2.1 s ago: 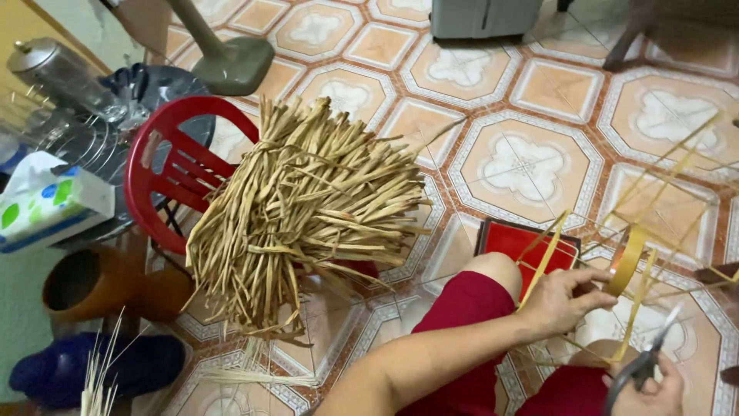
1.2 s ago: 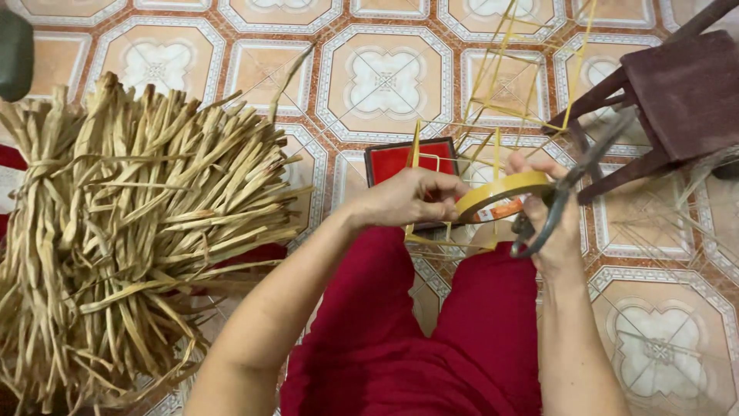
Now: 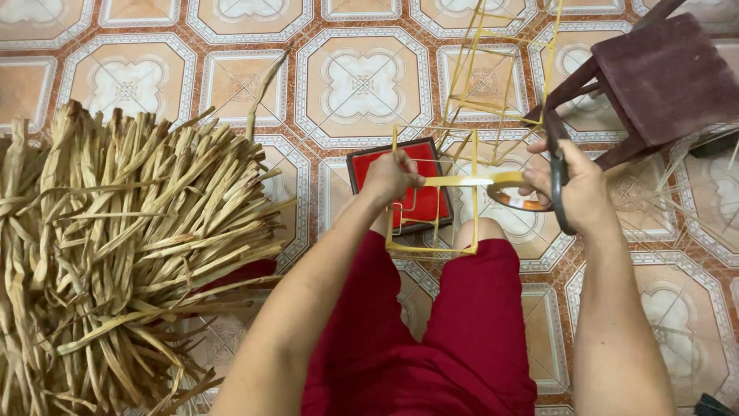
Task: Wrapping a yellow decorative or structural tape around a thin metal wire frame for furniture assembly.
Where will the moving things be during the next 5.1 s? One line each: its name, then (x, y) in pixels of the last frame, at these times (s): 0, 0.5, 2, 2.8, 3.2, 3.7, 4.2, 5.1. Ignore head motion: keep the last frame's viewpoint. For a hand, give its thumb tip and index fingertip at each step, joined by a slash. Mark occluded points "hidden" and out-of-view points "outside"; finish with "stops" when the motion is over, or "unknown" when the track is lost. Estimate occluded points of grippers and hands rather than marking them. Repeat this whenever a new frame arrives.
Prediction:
yellow tape roll: (520, 192) (504, 205) (516, 192) (493, 101) (336, 168) (302, 190) (348, 198) (477, 240)
black-handled scissors: (557, 173) (527, 186) (513, 262) (519, 230) (478, 174) (490, 213) (499, 269) (548, 251)
yellow-taped wire frame: (433, 191) (433, 195) (431, 196) (431, 196) (421, 195) (419, 216) (439, 221) (442, 229)
left hand: (422, 179)/(412, 176) (422, 179)/(417, 169) (479, 192)/(498, 188) (484, 145)/(489, 133) (351, 193)/(347, 185) (325, 212)/(316, 207) (361, 233)/(352, 217) (388, 208)/(394, 195)
right hand: (523, 173)/(529, 148) (503, 192)/(514, 173) (500, 269)/(492, 255) (500, 229)/(505, 217) (461, 179)/(472, 163) (461, 227)/(474, 203) (476, 279)/(487, 260) (510, 257)/(509, 231)

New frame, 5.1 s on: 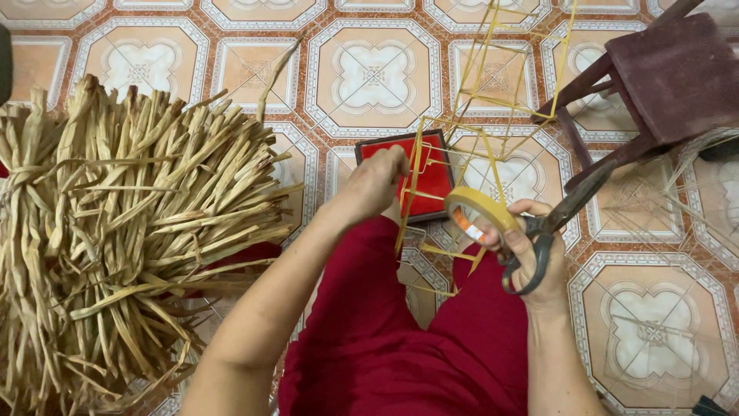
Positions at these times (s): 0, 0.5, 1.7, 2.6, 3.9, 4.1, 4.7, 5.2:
yellow tape roll: (482, 217) (499, 213) (472, 208) (531, 219) (514, 221) (513, 230) (519, 243) (536, 229)
black-handled scissors: (551, 228) (568, 210) (542, 209) (566, 215) (532, 238) (535, 239) (547, 286) (507, 293)
left hand: (396, 186)/(402, 174) (418, 214)/(431, 226) (409, 187)/(408, 184) (418, 187)/(415, 193) (500, 228)/(477, 212) (509, 237)/(506, 223) (519, 245)/(513, 230) (507, 224)/(519, 224)
right hand: (513, 233)/(513, 210) (558, 216)/(542, 202) (512, 212)/(511, 195) (537, 224)/(548, 205) (512, 240)/(533, 230) (511, 241)/(533, 230) (520, 290)/(537, 263) (497, 303)/(491, 282)

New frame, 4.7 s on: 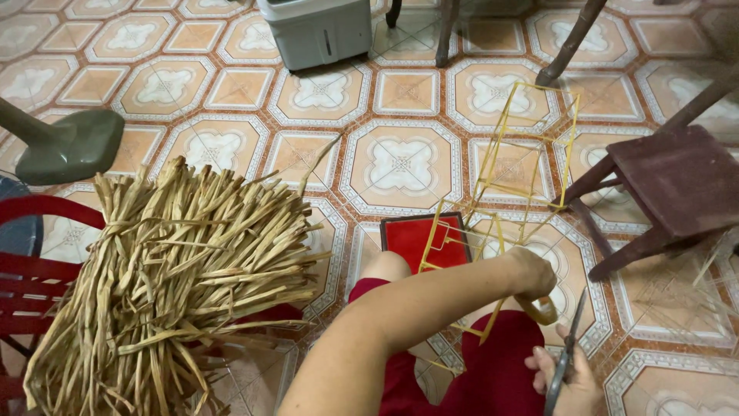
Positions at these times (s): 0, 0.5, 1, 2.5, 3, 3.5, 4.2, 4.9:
yellow tape roll: (536, 305) (551, 292) (563, 282) (340, 214) (350, 213) (382, 232) (465, 351) (465, 325)
black-handled scissors: (566, 352) (521, 354) (512, 339) hidden hidden hidden (561, 362) (543, 331)
yellow-taped wire frame: (460, 283) (460, 283) (460, 283) (417, 285) (426, 292) (437, 301) (453, 314) (472, 300)
left hand: (535, 307)/(530, 292) (521, 285)/(534, 285) (533, 280)/(545, 277) (351, 242)/(347, 232) (362, 238)/(358, 227) (382, 269)/(379, 254) (377, 328)/(386, 315) (398, 303)/(392, 295)
right hand: (537, 354)/(555, 327) (510, 363)/(506, 342) (509, 325)/(491, 319) (512, 354)/(518, 333) unknown

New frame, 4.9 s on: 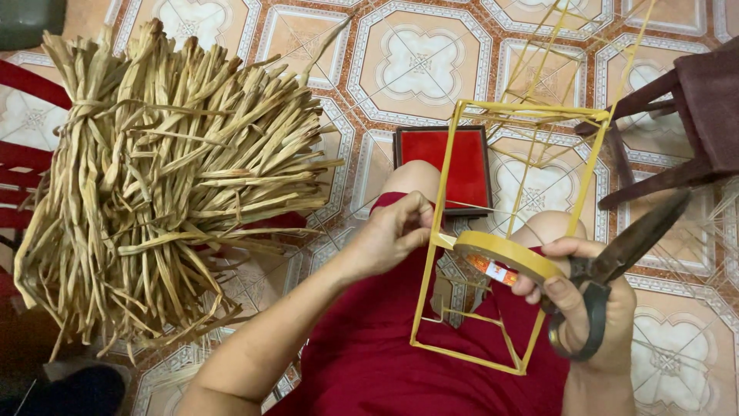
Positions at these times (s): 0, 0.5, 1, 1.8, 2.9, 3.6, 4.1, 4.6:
yellow tape roll: (508, 262) (656, 301) (600, 274) (572, 268) (486, 230) (684, 297) (619, 261) (595, 250)
black-handled scissors: (600, 275) outside (667, 281) (638, 282) (538, 231) (733, 306) (657, 259) (603, 233)
yellow-taped wire frame: (508, 237) (499, 234) (496, 231) (489, 241) (518, 236) (504, 227) (501, 221) (491, 219)
left hand: (428, 234)/(423, 225) (432, 229)/(436, 234) (437, 228)/(432, 207) (524, 250)/(525, 243) (445, 203)/(451, 206) (432, 194)/(425, 204) (426, 186)/(418, 182) (436, 212)/(426, 206)
right hand: (553, 275)/(554, 248) (695, 312)/(694, 279) (628, 287)/(631, 257) (601, 279)/(602, 254) (500, 247)/(511, 216) (686, 296)/(704, 273) (619, 262)/(645, 246) (586, 245)/(613, 223)

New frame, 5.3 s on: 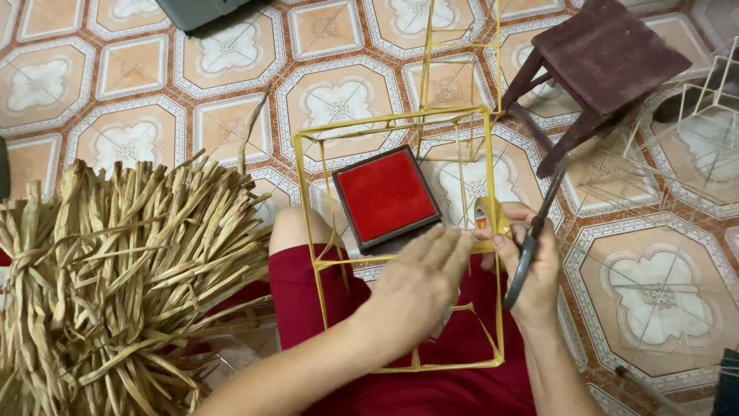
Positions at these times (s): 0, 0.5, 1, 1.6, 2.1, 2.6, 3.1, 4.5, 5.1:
yellow tape roll: (492, 222) (521, 239) (482, 254) (445, 238) (471, 250) (532, 239) (522, 232) (523, 246) (527, 242)
black-handled scissors: (533, 235) (554, 240) (532, 243) (492, 252) (514, 249) (565, 239) (545, 234) (593, 290) (505, 299)
yellow-taped wire frame: (398, 240) (394, 232) (458, 267) (454, 215) (437, 226) (434, 227) (437, 224) (430, 220) (430, 220)
left hand: (441, 268)/(456, 228) (470, 242)/(466, 237) (393, 250)/(416, 252) (387, 229)/(392, 235) (391, 242)/(392, 244) (393, 230)/(387, 235) (429, 236)/(445, 217) (487, 232)/(499, 229) (485, 234)/(505, 228)
right hand: (501, 235)/(508, 214) (517, 249)/(533, 214) (494, 258)/(500, 222) (452, 265)/(470, 222) (489, 275)/(488, 228) (536, 250)/(551, 217) (519, 244)/(545, 214) (542, 291)/(583, 258) (498, 290)/(472, 293)

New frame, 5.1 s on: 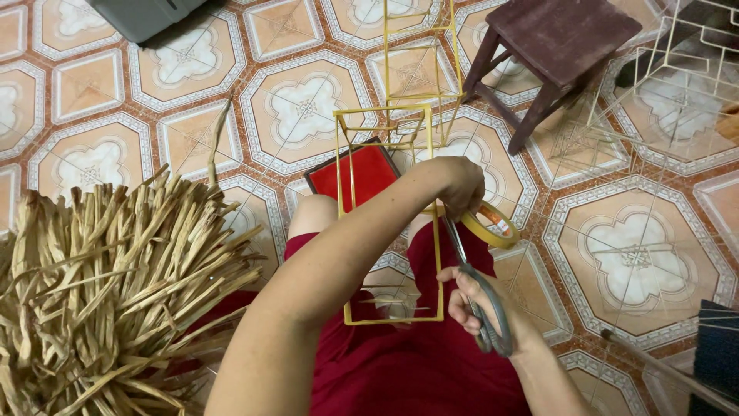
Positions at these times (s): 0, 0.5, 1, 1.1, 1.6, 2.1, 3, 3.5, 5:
yellow tape roll: (490, 224) (528, 177) (307, 98) (272, 124) (264, 114) (325, 111) (393, 152) (387, 208) (163, 230)
black-handled scissors: (471, 283) (490, 265) (446, 214) (452, 232) (447, 251) (335, 79) (368, 80) outside (572, 263)
yellow-taped wire frame: (389, 215) (389, 215) (390, 218) (388, 217) (388, 198) (286, 55) (327, 74) stops
bare white wire frame: hidden hidden hidden hidden hidden hidden hidden outside (385, 212)
left hand: (448, 222)/(468, 213) (488, 193)/(497, 182) (325, 150)/(316, 132) (301, 165)/(292, 151) (289, 141)/(279, 134) (339, 145)/(330, 131) (359, 173)/(369, 161) (356, 226)/(366, 214) (203, 248)/(193, 234)
right hand: (461, 276)/(442, 282) (464, 257)/(457, 261) (432, 219)/(431, 204) (438, 238)/(441, 210) (427, 260)/(423, 239) (325, 93)/(320, 88) (365, 81)/(365, 82) (725, 205)/outside (537, 250)/(559, 235)

